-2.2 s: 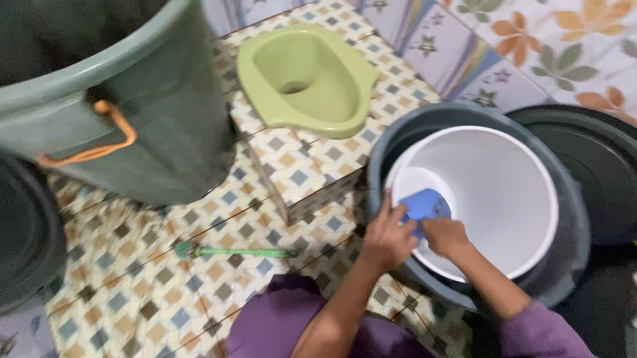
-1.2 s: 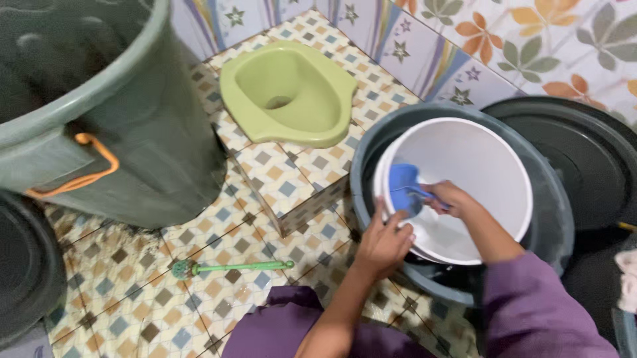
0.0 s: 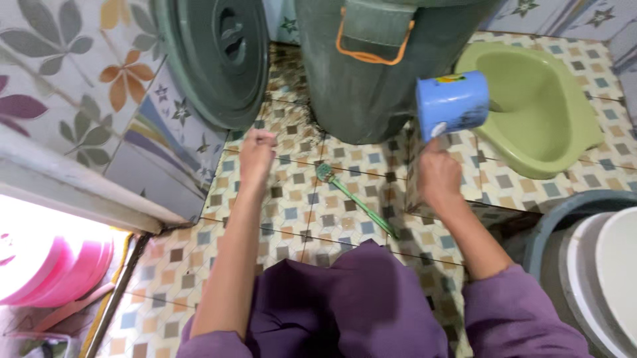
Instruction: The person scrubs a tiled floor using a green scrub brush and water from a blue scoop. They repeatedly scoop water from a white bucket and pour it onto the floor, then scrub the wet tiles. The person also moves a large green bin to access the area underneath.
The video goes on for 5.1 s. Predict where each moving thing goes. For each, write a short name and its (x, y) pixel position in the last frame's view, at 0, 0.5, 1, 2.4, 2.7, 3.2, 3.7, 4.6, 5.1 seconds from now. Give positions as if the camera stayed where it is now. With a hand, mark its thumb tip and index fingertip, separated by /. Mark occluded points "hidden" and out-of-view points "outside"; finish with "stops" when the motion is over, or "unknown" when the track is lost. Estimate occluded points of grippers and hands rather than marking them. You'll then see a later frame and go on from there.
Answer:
green scrub brush: (356, 201) (356, 201) (356, 201) (295, 166) (303, 170) (273, 208) (290, 140) (228, 169) (212, 191)
left hand: (268, 141)/(271, 137) (264, 163)/(263, 162) (253, 169)/(254, 163) (237, 211)/(239, 203) (242, 212)/(243, 204) (231, 209)/(234, 205) (210, 212)/(213, 200) (133, 180)/(134, 165) (132, 177)/(133, 162)

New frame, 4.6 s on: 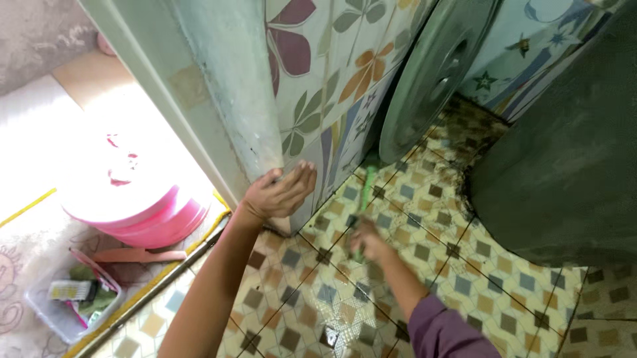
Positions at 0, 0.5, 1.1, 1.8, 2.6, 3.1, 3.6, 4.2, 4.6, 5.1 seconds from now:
green scrub brush: (364, 202) (344, 222) (333, 238) (346, 230) (328, 260) (327, 257) (329, 260) (357, 252) (470, 203) (438, 252)
left hand: (302, 182)/(313, 166) (304, 179)/(315, 164) (316, 173)/(323, 167) (325, 152)/(330, 132) stops
right hand: (358, 216)/(355, 219) (331, 241)/(325, 255) (326, 247)/(317, 262) (339, 234)/(328, 244) (316, 274)/(308, 294) (319, 278)/(308, 292) (320, 277)/(311, 294) (359, 277)/(356, 274) (450, 224)/(453, 220) (453, 279)/(452, 271)

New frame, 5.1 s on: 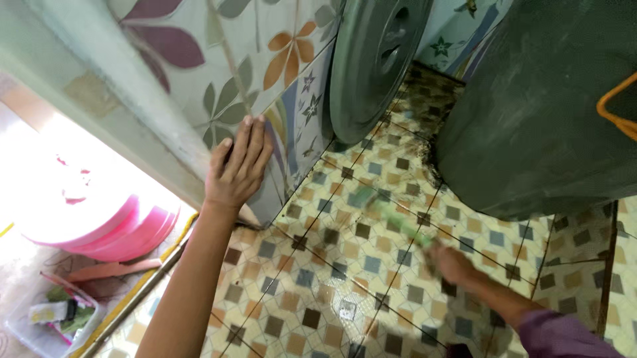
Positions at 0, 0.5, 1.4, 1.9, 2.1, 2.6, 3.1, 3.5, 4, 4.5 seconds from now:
green scrub brush: (406, 228) (461, 228) (378, 267) (355, 282) (383, 267) (370, 287) (477, 268) (414, 307) (383, 314) (493, 287)
left hand: (260, 148)/(262, 131) (263, 142)/(267, 129) (269, 145)/(272, 131) (268, 147)/(272, 133) (268, 146)/(271, 133) (271, 143)/(274, 131) (286, 169)/(286, 147) (329, 250)/(337, 234) (335, 260)/(341, 249) (317, 264)/(324, 254)
right hand: (430, 251)/(430, 243) (468, 253)/(475, 255) (398, 290)/(402, 298) (381, 309)/(380, 296) (410, 296)/(407, 290) (394, 313)/(388, 312) (476, 293)/(474, 294) (430, 330)/(431, 330) (411, 350)/(405, 343) (493, 310)/(490, 328)

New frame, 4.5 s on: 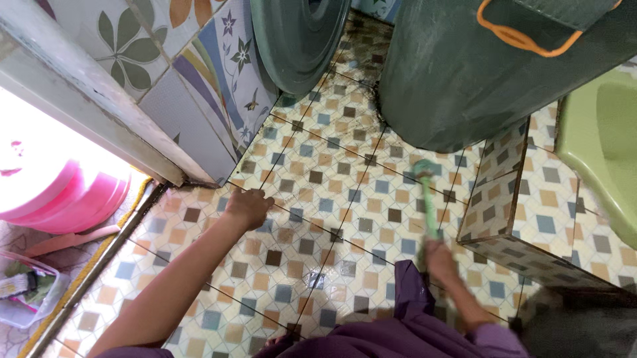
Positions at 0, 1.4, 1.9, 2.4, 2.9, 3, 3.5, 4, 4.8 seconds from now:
green scrub brush: (430, 217) (383, 228) (367, 228) (427, 206) (402, 237) (445, 231) (386, 258) (423, 199) (322, 218)
left hand: (261, 212)/(269, 204) (205, 244)/(249, 188) (286, 245)/(302, 220) (286, 243)/(301, 221) (286, 244)/(299, 220) (285, 246)/(298, 220) (292, 243)/(304, 221) (291, 242)/(302, 220) (268, 243)/(276, 219)
right hand: (430, 236)/(429, 252) (398, 251)/(406, 253) (381, 262)/(380, 256) (426, 229)/(428, 239) (419, 263)/(421, 269) (449, 257)/(451, 269) (412, 280)/(416, 277) (409, 222)/(409, 229) (348, 225)/(348, 219)

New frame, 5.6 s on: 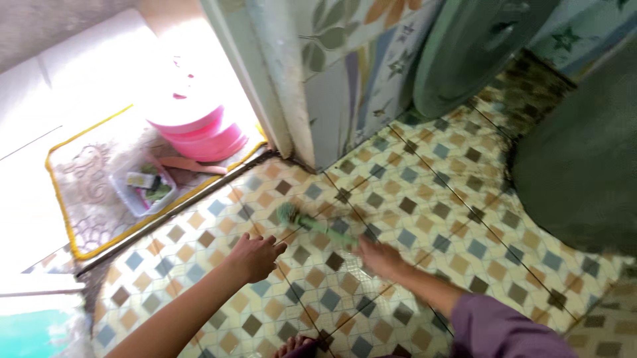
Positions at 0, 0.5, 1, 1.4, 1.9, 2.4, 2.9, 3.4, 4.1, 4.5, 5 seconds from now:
green scrub brush: (333, 235) (253, 244) (324, 202) (345, 241) (366, 245) (497, 212) (449, 242) (383, 196) (439, 158) (393, 228) (428, 232)
left hand: (273, 268)/(281, 248) (255, 283)/(265, 257) (250, 285)/(256, 262) (259, 277)/(267, 252) (268, 263)/(274, 245) (285, 260)/(292, 242) (300, 255)/(309, 238) (303, 255)/(312, 239) (291, 263)/(301, 244) (303, 258)/(312, 243) (302, 262)/(311, 246)
right hand: (359, 248)/(364, 247) (276, 257)/(282, 250) (339, 221)/(345, 223) (370, 257)/(370, 252) (386, 271)/(387, 271) (479, 248)/(482, 248) (467, 266)/(470, 267) (395, 226)/(398, 222) (444, 180)/(445, 190) (415, 253)/(416, 252) (439, 266)/(435, 267)

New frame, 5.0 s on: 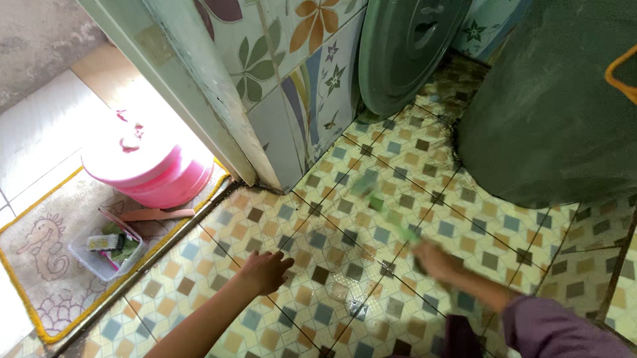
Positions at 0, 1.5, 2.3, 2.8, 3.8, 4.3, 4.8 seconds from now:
green scrub brush: (398, 221) (391, 267) (368, 264) (391, 190) (339, 223) (332, 214) (263, 210)
left hand: (285, 280)/(291, 262) (298, 276)/(305, 257) (301, 273)/(310, 254) (288, 271)/(296, 253) (289, 275)/(296, 257) (270, 259)/(280, 237) (252, 230)/(253, 225)
right hand: (416, 249)/(413, 252) (418, 284)/(415, 280) (405, 274)/(402, 276) (399, 224)/(400, 224) (366, 234)/(365, 226) (350, 237)/(353, 232) (272, 193)/(258, 212)

